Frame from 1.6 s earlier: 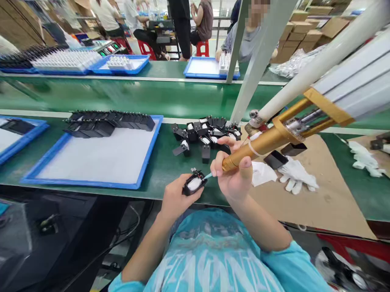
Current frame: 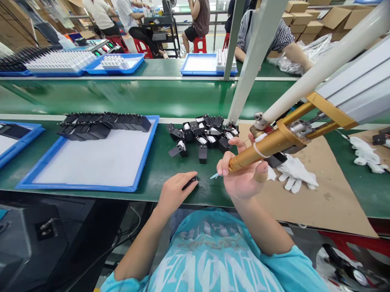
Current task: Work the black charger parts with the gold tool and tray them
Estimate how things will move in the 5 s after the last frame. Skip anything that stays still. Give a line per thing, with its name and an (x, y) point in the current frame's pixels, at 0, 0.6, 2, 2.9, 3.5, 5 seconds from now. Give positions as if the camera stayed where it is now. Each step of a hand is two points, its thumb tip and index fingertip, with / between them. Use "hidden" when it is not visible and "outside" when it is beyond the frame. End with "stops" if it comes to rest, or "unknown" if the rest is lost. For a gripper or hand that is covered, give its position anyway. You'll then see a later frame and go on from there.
gold glue dispenser tool: (288, 134) (290, 136) (298, 136) (294, 139) (292, 136) (276, 131)
black charger: (190, 182) (193, 182) (122, 153) stops
black charger: (177, 149) (177, 149) (179, 152) (195, 176) (193, 179) (203, 181)
left hand: (195, 182)/(198, 174) (197, 186)/(198, 178) (178, 159)/(187, 145) (206, 180)/(200, 173) (184, 174)/(188, 172) (209, 184)/(206, 172)
right hand: (267, 162)/(247, 144) (272, 161)/(251, 153) (274, 158)/(266, 144) (265, 161)/(258, 146) (263, 159)/(252, 148) (247, 159)/(226, 144)

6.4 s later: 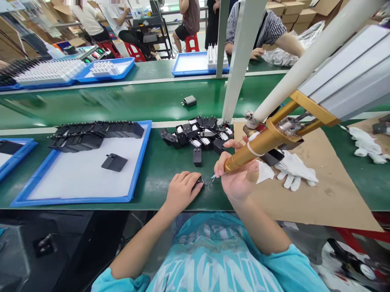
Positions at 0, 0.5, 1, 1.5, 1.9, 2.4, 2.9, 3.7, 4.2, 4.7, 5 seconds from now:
gold glue dispenser tool: (277, 134) (281, 134) (280, 134) (281, 132) (279, 137) (270, 155) (262, 151) (294, 134) (275, 134) (273, 137) (271, 138)
black charger: (114, 163) (114, 163) (114, 163) (108, 154) (104, 150) hidden hidden hidden hidden hidden hidden
black charger: (197, 183) (201, 184) (179, 182) (124, 161) (119, 152) hidden hidden hidden hidden hidden hidden
black charger: (190, 101) (190, 101) (190, 101) (190, 101) (190, 101) (190, 101) (135, 81) (184, 186) (189, 186) (192, 191) (192, 191)
left hand: (201, 181)/(201, 176) (203, 183)/(204, 177) (173, 172)/(182, 165) (130, 161)/(125, 155) (122, 153)/(117, 145) (127, 113)/(116, 97) (147, 108)/(142, 100) (187, 196)/(191, 170) (194, 192)/(189, 179) (197, 193)/(192, 184) (198, 193)/(193, 183)
right hand: (257, 159)/(243, 144) (261, 159)/(245, 143) (259, 157)/(245, 146) (260, 159)/(247, 137) (260, 158)/(248, 137) (274, 170)/(258, 144) (265, 149)/(237, 145) (259, 165)/(253, 145) (245, 164)/(230, 139) (241, 167)/(222, 156) (244, 168)/(225, 143)

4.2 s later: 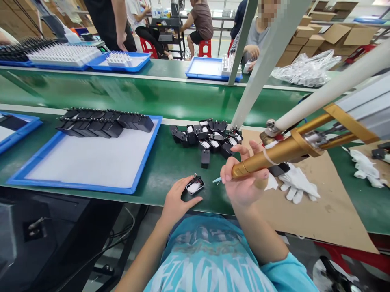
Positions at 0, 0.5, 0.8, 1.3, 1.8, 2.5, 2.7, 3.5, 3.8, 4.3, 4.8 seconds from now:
gold glue dispenser tool: (302, 144) (300, 146) (300, 146) (298, 149) (300, 146) (304, 148) (307, 149) (314, 148) (314, 148) (311, 150) (309, 152)
black charger: (194, 186) (198, 191) (199, 190) (205, 190) (190, 186) (193, 187) (194, 185) (180, 181) (123, 151) stops
black charger: (205, 158) (205, 158) (205, 158) (205, 158) (205, 158) (205, 158) (205, 158) (205, 158) (205, 158) (206, 158) (189, 183)
left hand: (198, 192)/(194, 178) (203, 194)/(199, 183) (204, 193)/(200, 183) (211, 191)/(209, 181) (196, 189)/(195, 176) (197, 187)/(203, 183) (197, 187)/(205, 184) (172, 169)/(181, 166) (127, 150)/(124, 142) (213, 166)/(205, 147) (192, 182)/(197, 173)
right hand: (268, 169)/(252, 143) (264, 171)/(243, 159) (267, 172)/(247, 147) (261, 177)/(235, 161) (271, 173)/(251, 148) (277, 172)/(255, 161) (279, 172)/(258, 162) (285, 171)/(268, 154) (287, 171)/(270, 156) stops

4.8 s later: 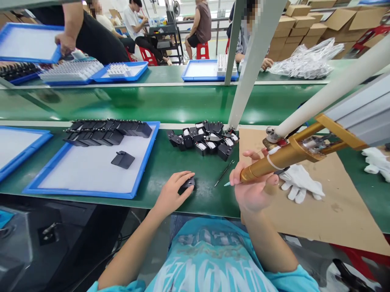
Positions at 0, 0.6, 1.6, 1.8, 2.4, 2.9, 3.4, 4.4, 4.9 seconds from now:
gold glue dispenser tool: (296, 151) (292, 146) (289, 148) (292, 149) (291, 150) (292, 150) (293, 151) (291, 148) (278, 154)
black charger: (123, 160) (123, 160) (123, 160) (123, 160) (123, 160) (122, 148) (133, 128) hidden hidden
black charger: (186, 186) (189, 194) (186, 192) (189, 192) (133, 159) (130, 152) (141, 130) hidden hidden
black charger: (175, 140) (175, 140) (175, 140) (175, 140) (175, 140) (175, 140) (175, 140) (184, 194) (190, 198)
left hand: (189, 185)/(194, 176) (184, 187)/(187, 186) (190, 190)/(194, 182) (192, 191)/(197, 189) (142, 161)/(144, 150) (133, 152)/(133, 141) (149, 138)/(139, 120) (186, 197)/(184, 185) (195, 202)/(193, 190)
right hand: (275, 174)/(260, 158) (262, 172)/(247, 159) (260, 174)/(247, 153) (261, 174)/(248, 155) (268, 176)/(253, 150) (266, 174)/(251, 149) (265, 174)/(254, 150) (260, 173)/(249, 150) (248, 181)/(233, 154)

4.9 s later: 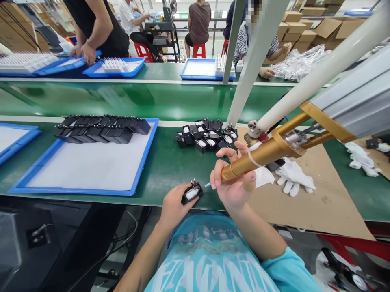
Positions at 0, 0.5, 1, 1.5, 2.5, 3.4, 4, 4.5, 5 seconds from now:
gold glue dispenser tool: (282, 145) (285, 146) (282, 144) (281, 144) (286, 144) (287, 141) (294, 140) (293, 138) (297, 141)
black charger: (192, 193) (198, 192) (200, 189) (202, 190) (193, 185) (186, 183) (136, 136) hidden hidden
black charger: (180, 140) (180, 140) (180, 140) (180, 140) (180, 140) (180, 140) (180, 140) (176, 136) (177, 169)
left hand: (196, 198)/(193, 186) (203, 196)/(198, 186) (207, 191)/(202, 183) (208, 192)/(205, 180) (196, 184)/(199, 177) (183, 172)/(190, 170) (140, 139)/(134, 130) (174, 146)/(179, 132) (185, 173)/(178, 166)
right hand: (254, 171)/(238, 147) (256, 171)/(237, 160) (255, 171)/(238, 146) (254, 175)/(235, 150) (262, 169)/(246, 156) (265, 164)/(248, 154) (269, 163)/(253, 151) (267, 162)/(254, 149) (268, 164)/(255, 153)

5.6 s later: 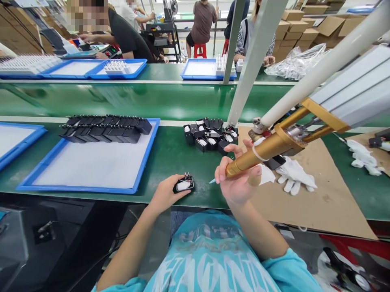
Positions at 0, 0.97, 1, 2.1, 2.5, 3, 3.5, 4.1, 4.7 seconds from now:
gold glue dispenser tool: (285, 139) (280, 140) (279, 139) (286, 139) (286, 139) (289, 139) (290, 136) (292, 133) (303, 127)
black charger: (184, 185) (199, 187) (200, 188) (199, 181) (203, 182) (200, 179) (190, 180) (182, 177) (181, 161)
left hand: (190, 192)/(188, 178) (206, 188)/(201, 182) (206, 188)/(202, 182) (203, 184)/(207, 174) (203, 183)/(210, 174) (205, 183)/(211, 179) (188, 168)/(193, 167) (178, 167)/(181, 165) (186, 168)/(189, 152)
right hand: (260, 166)/(242, 151) (255, 166)/(237, 144) (254, 165)/(236, 144) (266, 164)/(248, 147) (266, 161)/(253, 143) (269, 158)/(254, 144) (269, 159)/(255, 147) (268, 156)/(255, 140) (261, 153)/(275, 142)

